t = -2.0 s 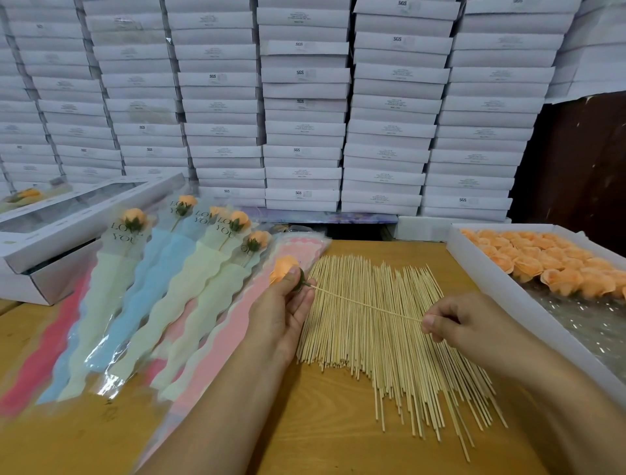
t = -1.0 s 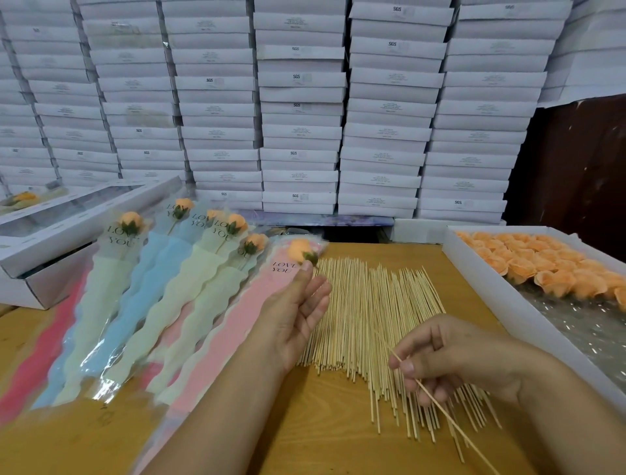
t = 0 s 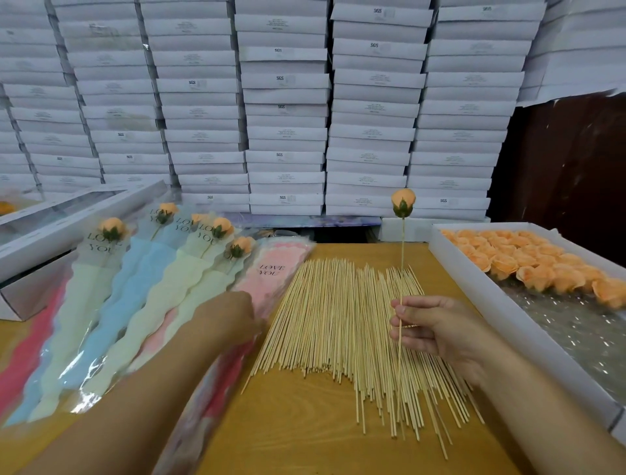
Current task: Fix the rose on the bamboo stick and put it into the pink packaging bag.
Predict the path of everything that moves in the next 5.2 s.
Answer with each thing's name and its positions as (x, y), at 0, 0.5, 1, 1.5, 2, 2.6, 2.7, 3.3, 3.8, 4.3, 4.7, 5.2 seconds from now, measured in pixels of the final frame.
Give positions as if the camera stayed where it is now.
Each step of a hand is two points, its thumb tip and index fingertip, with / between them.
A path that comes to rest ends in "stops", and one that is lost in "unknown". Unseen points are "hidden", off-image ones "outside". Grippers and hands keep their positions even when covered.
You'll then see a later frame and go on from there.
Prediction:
orange rose head: (403, 203) (404, 199) (407, 199) (405, 199) (401, 201) (387, 219) (384, 219) (348, 221) (364, 209) (367, 202) (405, 183) (429, 110)
bamboo stick: (401, 313) (404, 312) (406, 310) (406, 311) (403, 313) (396, 325) (395, 325) (384, 334) (384, 330) (387, 318) (396, 304) (398, 234)
pink packaging bag: (252, 299) (261, 296) (244, 338) (240, 340) (273, 359) (358, 401) (360, 404) (350, 404) (350, 422) (343, 427) stops
left hand: (267, 316)/(249, 322) (242, 305)/(247, 309) (258, 311)/(240, 308) (262, 314)/(239, 290) (284, 312)/(288, 305) (358, 376)/(371, 362) (363, 383)/(373, 368) (333, 322)/(337, 316) (344, 314)/(351, 320) (353, 333)/(342, 310) (362, 341)/(348, 310) (360, 343)/(346, 309)
right hand: (392, 311)/(387, 306) (395, 308)/(390, 303) (397, 306)/(393, 301) (397, 307)/(394, 300) (394, 309)/(389, 303) (390, 316)/(378, 307) (388, 319)/(377, 308) (376, 336)/(364, 327) (373, 325)/(366, 319) (378, 318)/(369, 313) (387, 290)/(384, 283) (392, 227)/(393, 221)

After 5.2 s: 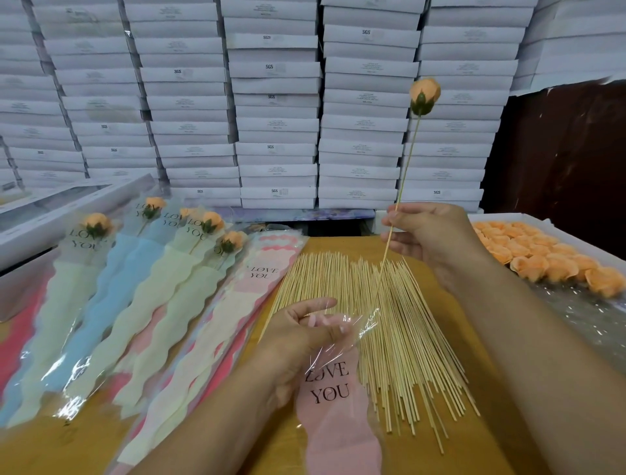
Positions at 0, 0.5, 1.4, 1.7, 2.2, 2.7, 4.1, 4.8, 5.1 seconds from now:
orange rose head: (424, 96) (395, 121) (347, 159) (362, 164) (356, 191) (362, 203) (334, 257) (345, 270) (340, 283)
bamboo stick: (392, 225) (374, 247) (347, 295) (356, 301) (346, 330) (348, 347) (354, 392) (355, 400) (350, 407)
left hand: (354, 337)/(339, 303) (350, 332)/(338, 305) (353, 329)/(344, 306) (359, 339)/(345, 311) (351, 325)/(341, 304) (355, 330)/(340, 305) (350, 326)/(353, 310) (355, 332)/(344, 311) (350, 330)/(342, 310)
right hand: (386, 219)/(386, 213) (367, 244)/(365, 239) (339, 285)/(335, 279) (348, 253)/(344, 258) (344, 271)/(337, 281) (355, 247)/(347, 259) (335, 282)/(335, 299) (352, 254)/(343, 249) (349, 272)/(341, 265)

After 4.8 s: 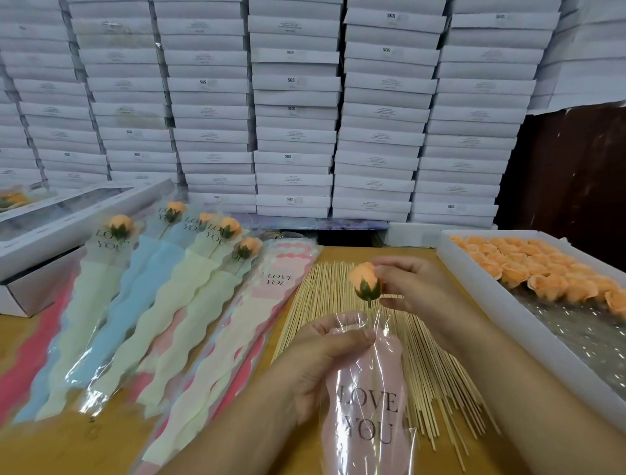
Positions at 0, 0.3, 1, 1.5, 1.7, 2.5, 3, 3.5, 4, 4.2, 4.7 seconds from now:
orange rose head: (366, 281) (360, 294) (353, 308) (355, 321) (355, 335) (357, 359) (339, 339) (311, 316) (394, 259) (405, 260) (357, 233)
bamboo stick: (375, 411) (369, 419) (354, 424) (351, 429) (352, 433) (358, 443) (358, 439) (354, 420) (391, 366) (394, 364) (368, 338)
pink packaging bag: (368, 436) (365, 437) (360, 432) (360, 432) (358, 433) (363, 436) (364, 427) (364, 415) (394, 376) (394, 374) (370, 347)
left hand: (377, 344)/(364, 322) (372, 341)/(362, 320) (370, 324)/(368, 322) (369, 326)/(359, 326) (370, 326)/(363, 322) (370, 336)/(360, 322) (346, 314)/(345, 311) (308, 278)/(323, 290) (394, 359)/(399, 367) (398, 373)/(403, 380) (374, 336)/(379, 338)
right hand: (373, 266)/(365, 260) (370, 283)/(363, 276) (370, 294)/(357, 300) (366, 291)/(352, 284) (363, 294)/(351, 290) (372, 298)/(350, 311) (361, 308)/(357, 318) (337, 385)/(331, 382) (382, 306)/(377, 305) (389, 302)/(385, 301) (366, 315)/(357, 315)

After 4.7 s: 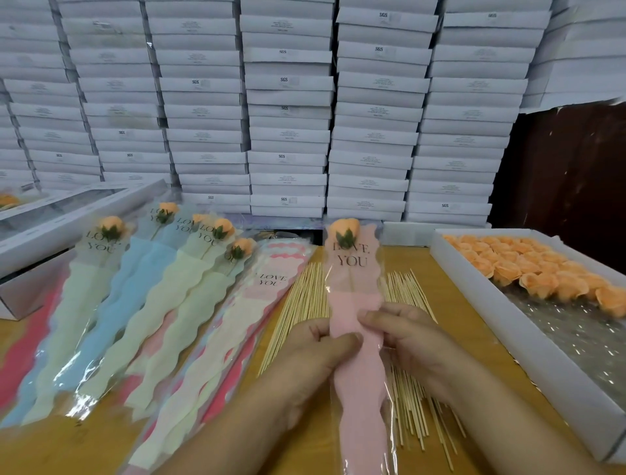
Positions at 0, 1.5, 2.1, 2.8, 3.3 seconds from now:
orange rose head: (344, 233) (287, 170) (164, 200) stops
bamboo stick: (357, 338) (288, 272) (166, 288) (166, 284) (166, 281)
pink packaging bag: (358, 348) (289, 272) (166, 283) (166, 247) (168, 279)
left hand: (364, 336)/(369, 339) (302, 293)/(299, 292) (178, 298)/(165, 303) (199, 276)/(180, 251) (359, 325)/(346, 300)
right hand: (356, 315)/(348, 315) (389, 295)/(376, 297) (382, 299)/(370, 299) (387, 298)/(374, 297) (390, 299)/(376, 295)

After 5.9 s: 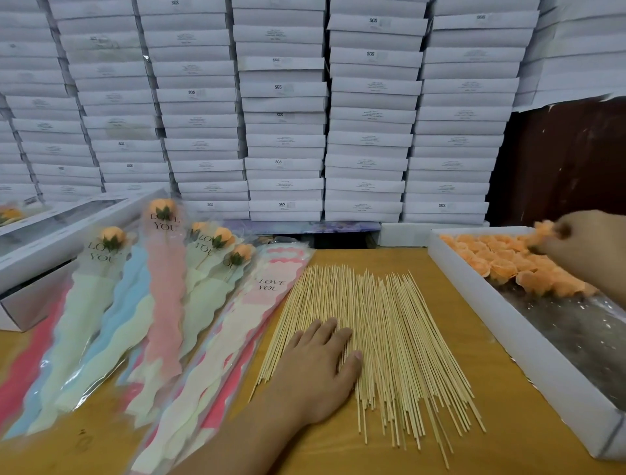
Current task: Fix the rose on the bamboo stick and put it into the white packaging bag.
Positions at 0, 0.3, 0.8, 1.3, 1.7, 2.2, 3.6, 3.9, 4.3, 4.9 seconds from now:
orange rose head: hidden (385, 290) (341, 327) (318, 301) (317, 300) (309, 296) (262, 286) stops
bamboo stick: hidden hidden hidden hidden hidden (386, 342) (373, 318) stops

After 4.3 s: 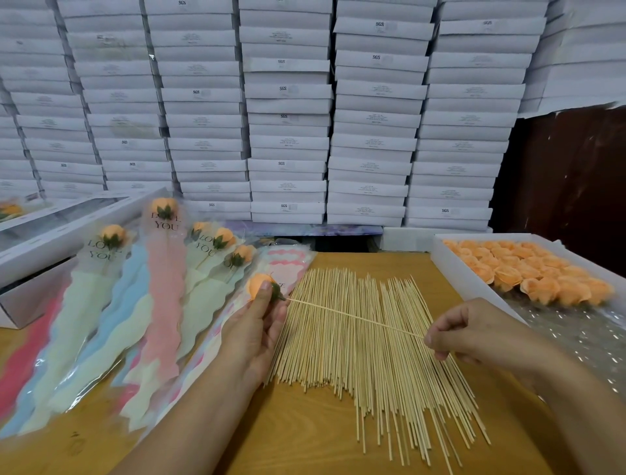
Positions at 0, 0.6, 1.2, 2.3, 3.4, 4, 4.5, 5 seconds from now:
right hand: (425, 340)/(426, 349) (428, 343)/(427, 353) (423, 345)/(425, 351) (422, 340)/(424, 348) (406, 341)/(415, 342) (405, 334)/(415, 358) (398, 338)/(409, 346) (401, 333)/(409, 350)

